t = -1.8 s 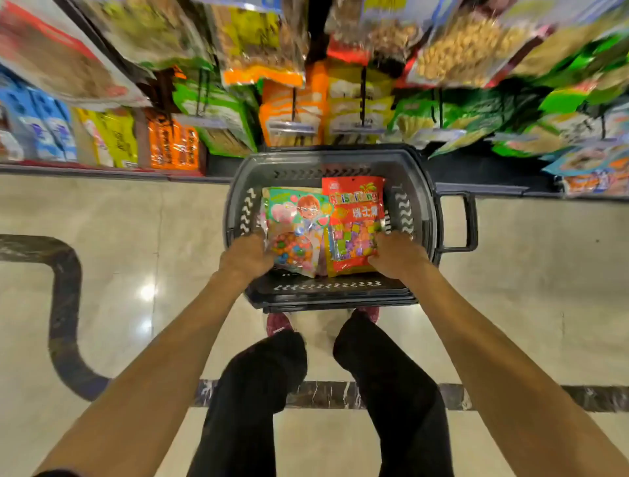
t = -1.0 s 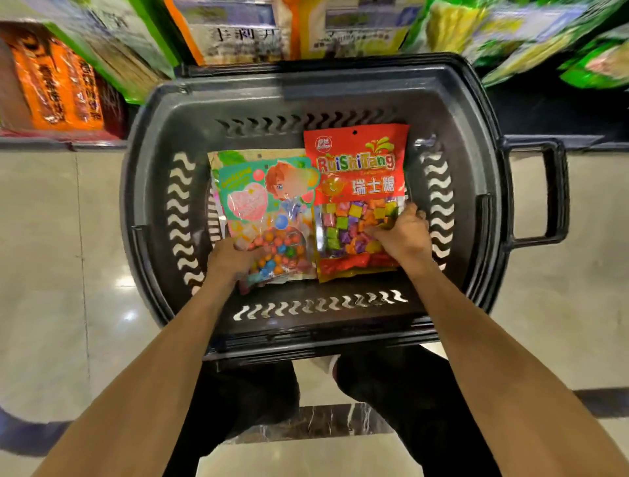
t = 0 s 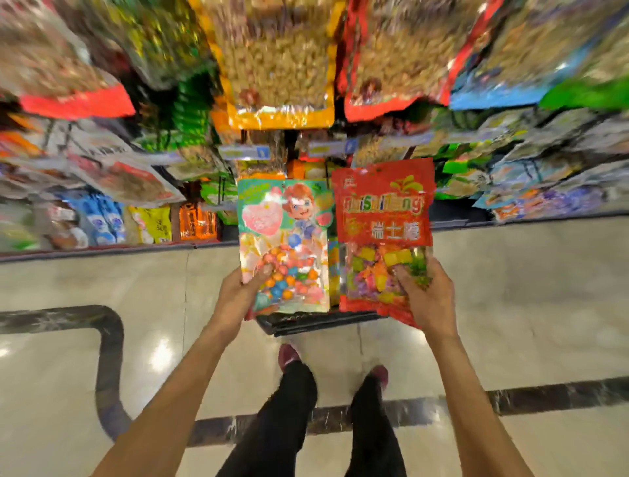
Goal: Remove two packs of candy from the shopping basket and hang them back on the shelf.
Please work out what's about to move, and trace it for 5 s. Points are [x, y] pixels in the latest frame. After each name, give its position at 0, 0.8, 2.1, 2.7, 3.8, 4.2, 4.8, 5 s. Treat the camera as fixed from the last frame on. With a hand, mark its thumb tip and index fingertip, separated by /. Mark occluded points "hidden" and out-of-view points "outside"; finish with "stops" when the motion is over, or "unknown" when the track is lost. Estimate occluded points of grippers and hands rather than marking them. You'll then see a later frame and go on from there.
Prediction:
teal bag of colorful candy balls: [284, 246] outside outside outside outside outside outside outside
red RuiShiTang candy bag: [384, 239] outside outside outside outside outside outside outside
left hand: [269, 268]/[274, 269] outside outside unknown
right hand: [398, 265]/[405, 255] outside outside outside outside unknown

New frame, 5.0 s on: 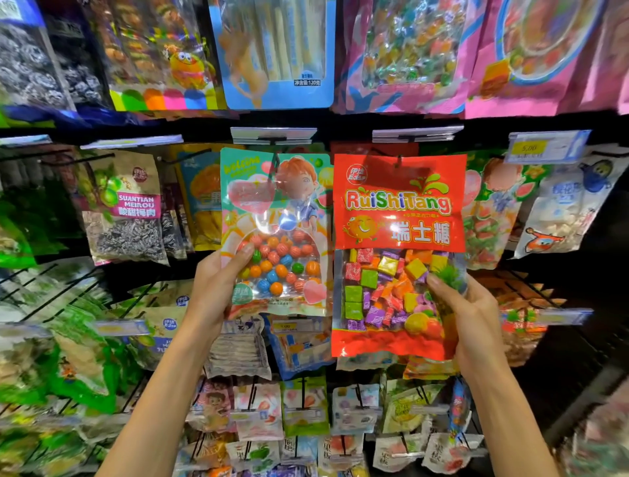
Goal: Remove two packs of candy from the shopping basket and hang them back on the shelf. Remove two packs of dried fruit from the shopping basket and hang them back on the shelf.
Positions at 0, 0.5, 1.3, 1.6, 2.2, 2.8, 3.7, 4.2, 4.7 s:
teal bag of colorful candy balls: [275, 232] [280, 226] [290, 203] [289, 202] [288, 199] [284, 198] [284, 198] hidden hidden
red RuiShiTang candy bag: [398, 256] [397, 246] [373, 213] [371, 213] [374, 208] [374, 205] [374, 205] hidden hidden
left hand: [253, 244]/[260, 237] [258, 238]/[265, 240] [275, 212]/[273, 206] [275, 216]/[274, 210] [266, 233]/[259, 238] [233, 264]/[222, 252] outside outside unknown
right hand: [430, 278]/[430, 262] [431, 267]/[431, 254] [394, 215]/[392, 218] [392, 215]/[399, 212] [386, 242]/[403, 240] [371, 268]/[386, 252] outside/[16, 357] outside outside

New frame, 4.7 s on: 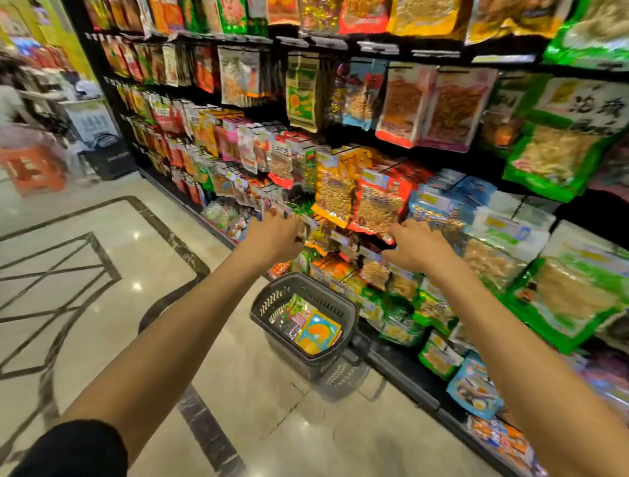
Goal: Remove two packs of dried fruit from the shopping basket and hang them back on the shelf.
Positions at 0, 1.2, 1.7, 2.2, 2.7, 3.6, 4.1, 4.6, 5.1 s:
beige and pink dried plum bag: [293, 317] [293, 317] [293, 317] [293, 317] [292, 318] [292, 281] [297, 234] [324, 218] [386, 235]
yellow and blue dried mango bag: [318, 333] [318, 333] [318, 333] [318, 333] [316, 333] [312, 295] [334, 255] [369, 263] [437, 310]
left hand: [301, 242]/[290, 227] [279, 238]/[278, 236] [276, 283]/[275, 283] [281, 313]/[277, 311] [291, 320]/[283, 321] [286, 284]/[287, 283] [288, 228]/[291, 231] [310, 214]/[311, 220] [365, 223]/[373, 226]
right hand: [380, 249]/[391, 231] [317, 255]/[328, 253] [304, 303]/[313, 306] [311, 340]/[318, 343] [312, 342]/[326, 354] [317, 311]/[317, 310] [340, 273]/[341, 272] [386, 293]/[383, 289] [464, 358]/[463, 347]

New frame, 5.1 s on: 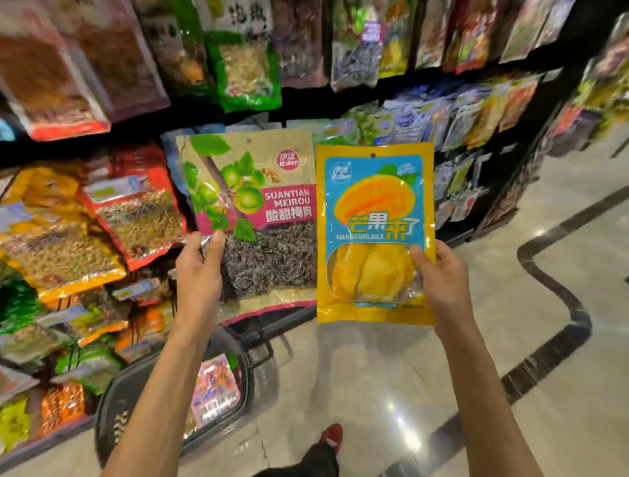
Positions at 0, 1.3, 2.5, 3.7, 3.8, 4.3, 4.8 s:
beige and pink dried plum bag: [255, 224] [405, 77] [408, 37] [379, 40] [376, 40] stops
yellow and blue dried mango bag: [375, 233] [483, 81] [465, 43] [411, 42] [407, 40] [396, 45] [389, 41]
left hand: [223, 234]/[230, 229] [386, 76]/[388, 71] [392, 35]/[394, 42] [365, 39]/[362, 43] [362, 43]/[361, 50] [365, 43]/[359, 55] [372, 61]/[360, 64]
right hand: [415, 242]/[409, 237] [511, 81]/[505, 80] [494, 35]/[489, 32] [443, 31]/[439, 33] [439, 30]/[436, 32] [429, 36]/[425, 46] [439, 51]/[440, 47]

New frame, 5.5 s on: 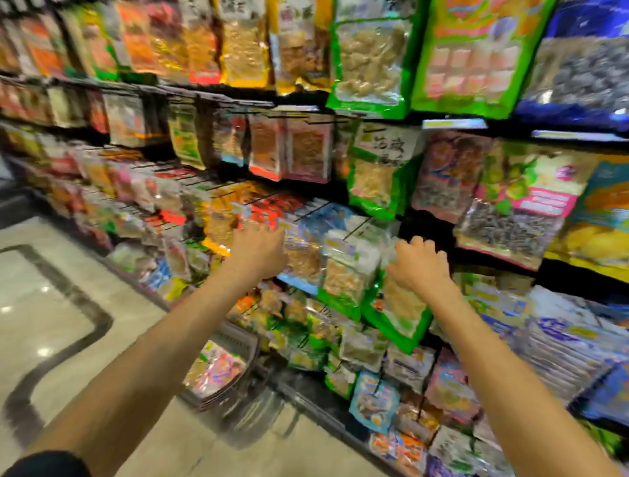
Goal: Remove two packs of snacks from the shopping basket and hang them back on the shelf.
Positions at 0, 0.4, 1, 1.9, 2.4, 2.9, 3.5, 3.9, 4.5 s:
green and white chicken feet snack bag: [200, 366] [200, 366] [200, 366] [200, 366] [200, 366] [200, 366] [199, 363] [193, 350] [167, 277]
pink fruit gummy bag: [220, 372] [220, 372] [220, 372] [220, 372] [220, 372] [220, 372] [217, 373] [218, 358] [196, 288]
left hand: [285, 253]/[274, 236] [174, 265]/[162, 250] [136, 256]/[128, 247] [157, 283]/[160, 280] [161, 334]/[163, 333] [180, 362]/[179, 360] [193, 366]/[191, 365] [183, 356]/[186, 353] [157, 279]/[159, 277]
right hand: [382, 263]/[397, 248] [263, 262]/[278, 249] [189, 252]/[202, 249] [191, 297]/[205, 296] [193, 356]/[201, 359] [215, 386]/[224, 390] [218, 381]/[229, 392] [213, 373]/[219, 377] [202, 302]/[204, 304]

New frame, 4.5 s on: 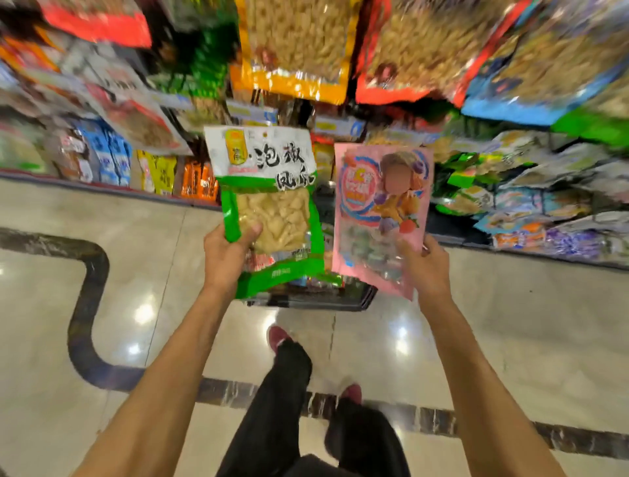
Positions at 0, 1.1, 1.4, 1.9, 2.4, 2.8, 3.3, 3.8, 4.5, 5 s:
green and white chicken feet snack bag: [269, 210] outside outside outside outside hidden hidden hidden outside outside
pink fruit gummy bag: [381, 218] outside outside hidden hidden hidden outside hidden hidden outside
left hand: [259, 225]/[255, 218] outside unknown
right hand: [397, 234]/[400, 234] outside unknown

